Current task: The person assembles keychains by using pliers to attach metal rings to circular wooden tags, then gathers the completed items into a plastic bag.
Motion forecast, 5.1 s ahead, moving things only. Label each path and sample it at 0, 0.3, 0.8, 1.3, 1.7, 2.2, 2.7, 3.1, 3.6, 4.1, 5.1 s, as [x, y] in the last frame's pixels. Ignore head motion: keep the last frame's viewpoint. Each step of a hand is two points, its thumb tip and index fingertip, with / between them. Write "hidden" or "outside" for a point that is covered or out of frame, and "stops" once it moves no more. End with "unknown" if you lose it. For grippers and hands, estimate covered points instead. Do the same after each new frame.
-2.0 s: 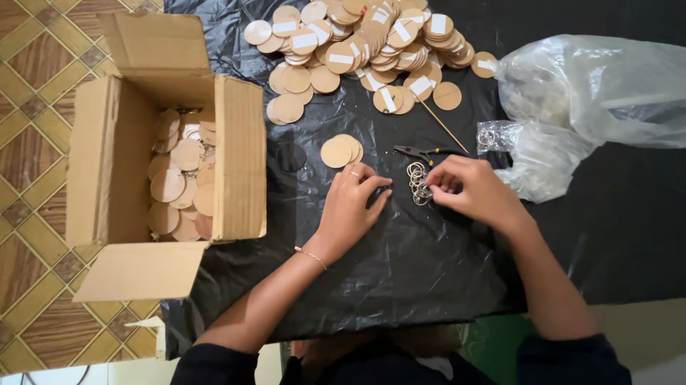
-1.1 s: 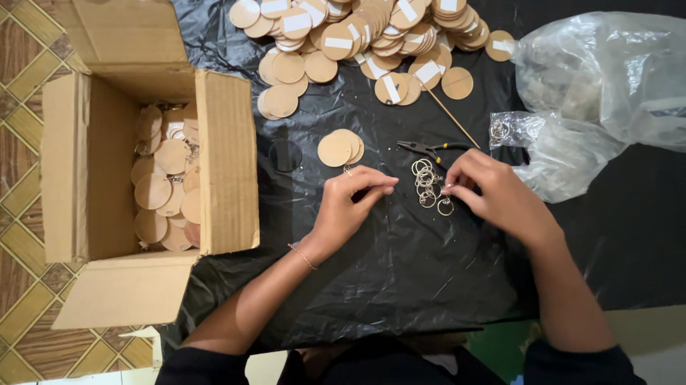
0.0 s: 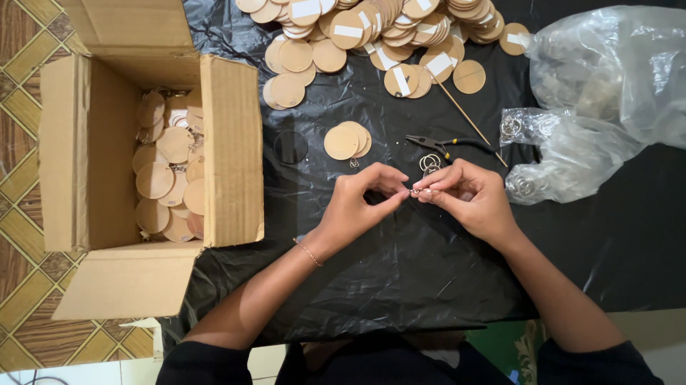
black pliers with yellow trim: [438, 144] [438, 144] [438, 144] [438, 144] [438, 144] [438, 144] [447, 151] [445, 152] [424, 162] [427, 163] [427, 173]
small metal connector link: [414, 192] [414, 190] [414, 192] [414, 192] [415, 192] [403, 190] [398, 188] [394, 181] [390, 174] stops
left hand: [405, 197]/[405, 179] [403, 193]/[403, 176] [405, 195]/[404, 176] [405, 195]/[405, 176] [404, 196]/[406, 177] [400, 188]/[397, 168] [397, 180]/[391, 164] [392, 174]/[385, 159] [388, 169]/[377, 154] stops
right hand: [424, 194]/[433, 190] [427, 192]/[436, 188] [422, 196]/[431, 192] [425, 195]/[434, 191] [424, 194]/[433, 191] [437, 180]/[444, 172] [466, 179]/[481, 173] [463, 159]/[477, 170] [443, 173]/[449, 182] [441, 176]/[458, 184] [440, 186]/[452, 194]

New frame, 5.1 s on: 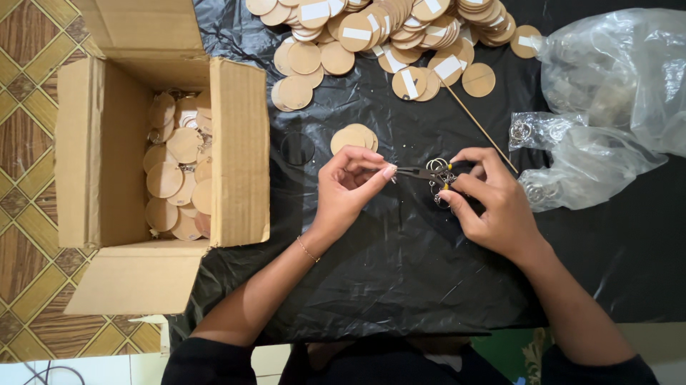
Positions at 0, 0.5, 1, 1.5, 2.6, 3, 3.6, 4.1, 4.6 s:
round wooden tag: [347, 142] [347, 142] [347, 147] [350, 157] [376, 177] [374, 180] hidden hidden hidden
small metal connector link: [393, 176] [398, 166] [402, 161] [401, 160] [396, 179] [395, 180] [398, 177] hidden hidden
left hand: [391, 171]/[380, 158] [364, 161]/[369, 145] [358, 155]/[340, 129] [362, 165]/[338, 144] [394, 183]/[387, 164] [392, 181]/[391, 171] [390, 179]/[396, 173] [392, 180]/[399, 172] [393, 181]/[393, 174]
right hand: [445, 189]/[458, 197] [454, 182]/[464, 192] [454, 180]/[463, 190] [452, 182]/[461, 191] [447, 189]/[462, 205] [447, 194]/[460, 204] [447, 195]/[461, 204] [446, 200]/[460, 207] [446, 203]/[461, 212]

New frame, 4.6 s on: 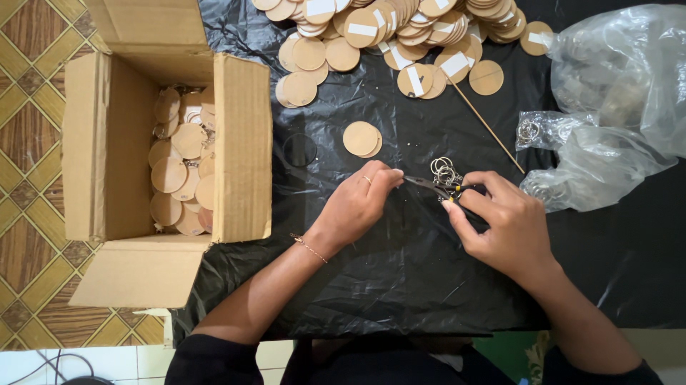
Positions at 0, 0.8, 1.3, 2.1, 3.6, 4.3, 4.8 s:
small metal connector link: hidden hidden hidden [396, 194] [401, 186] stops
left hand: [398, 179]/[397, 172] [398, 184]/[401, 177] [395, 186]/[399, 188] [398, 178]/[397, 168] [398, 181]/[399, 171] [401, 184]/[398, 167] [404, 190]/[398, 175]
right hand: [452, 202]/[466, 212] [453, 199]/[467, 218] [451, 202]/[471, 220] [458, 190]/[470, 203] stops

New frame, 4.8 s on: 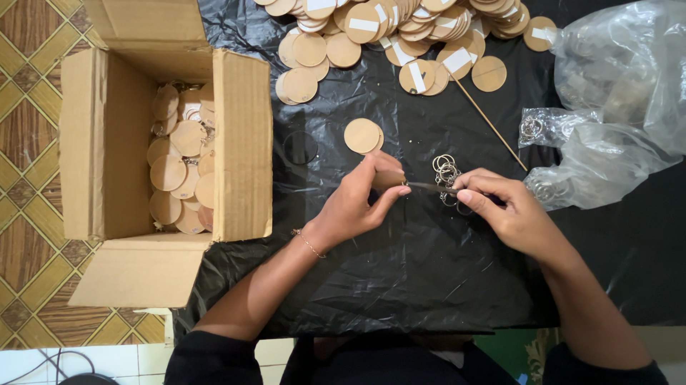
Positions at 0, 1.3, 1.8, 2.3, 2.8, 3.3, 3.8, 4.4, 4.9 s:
black pliers with yellow trim: [444, 189] [442, 192] [439, 183] [440, 175] [440, 177] [441, 177] [442, 179] [438, 184] [477, 159]
round wooden tag: [388, 180] [392, 184] [385, 178] [381, 174] [382, 177] [382, 177] [383, 177] [383, 183] [395, 209]
left hand: [405, 188]/[399, 173] [403, 189]/[394, 186] [402, 183]/[393, 176] [393, 173]/[394, 168] [397, 178]/[397, 173] [398, 178]/[397, 174] [398, 179]/[398, 175] [401, 179]/[392, 178] [395, 205]/[398, 189]
right hand: [461, 190]/[480, 213] [461, 197]/[476, 216] [455, 193]/[466, 211] [456, 185]/[460, 199] [457, 189]/[464, 201] [458, 189]/[468, 205] [458, 191]/[467, 206] [448, 196]/[461, 213] [485, 171]/[486, 190]

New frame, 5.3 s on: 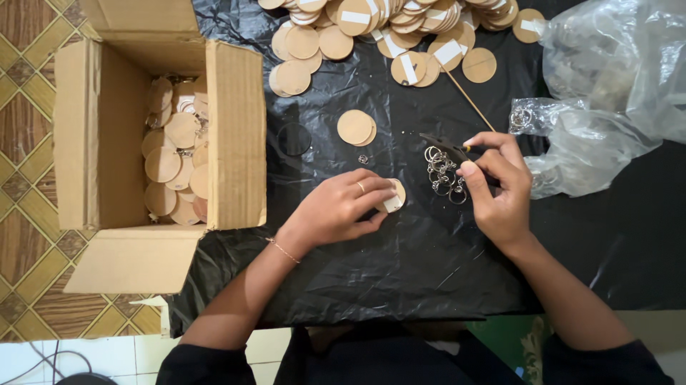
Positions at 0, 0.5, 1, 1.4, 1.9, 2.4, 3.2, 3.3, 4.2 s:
black pliers with yellow trim: [456, 153] [459, 157] [432, 185] [431, 188] [415, 209] [410, 218] [442, 163] [440, 160] [425, 174]
round wooden tag: [390, 195] [395, 185] [407, 182] [399, 181] [414, 184] [405, 190] [385, 175] [385, 174] [390, 177]
metal key ring: hidden hidden hidden hidden [418, 197] [411, 204] [385, 186] stops
left hand: [386, 210]/[391, 196] [389, 194]/[398, 187] [398, 190]/[406, 187] [403, 196]/[410, 189] [409, 196]/[413, 191] [409, 204]/[405, 198] [386, 176]/[381, 174] [385, 174]/[380, 172] [391, 180]/[387, 178]
right hand: [468, 160]/[465, 175] [472, 157]/[459, 182] [417, 195]/[445, 208] [417, 193]/[449, 211] [424, 193]/[448, 221] [422, 201]/[440, 218] [461, 170]/[464, 193] [454, 175]/[458, 187] [438, 181]/[445, 183]

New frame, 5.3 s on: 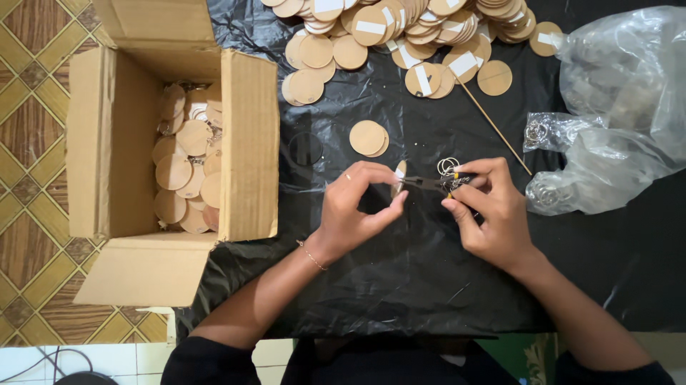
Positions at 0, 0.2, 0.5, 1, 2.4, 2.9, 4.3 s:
black pliers with yellow trim: [437, 185] [430, 184] [430, 187] [437, 178] [440, 185] [494, 154] [487, 161]
round wooden tag: [400, 176] [394, 177] [392, 178] [397, 174] [411, 186] [362, 184] hidden
left hand: [405, 194]/[395, 180] [404, 187]/[389, 180] [399, 182]/[390, 176] [398, 181]/[396, 177] [404, 190]/[403, 185] [349, 184]/[346, 179] [223, 206]/[226, 199]
right hand: [447, 195]/[455, 202] [437, 198]/[447, 206] [437, 200]/[446, 207] [444, 192]/[453, 196] [451, 195]/[461, 199] [508, 170]/[492, 181] [494, 161]/[479, 162]

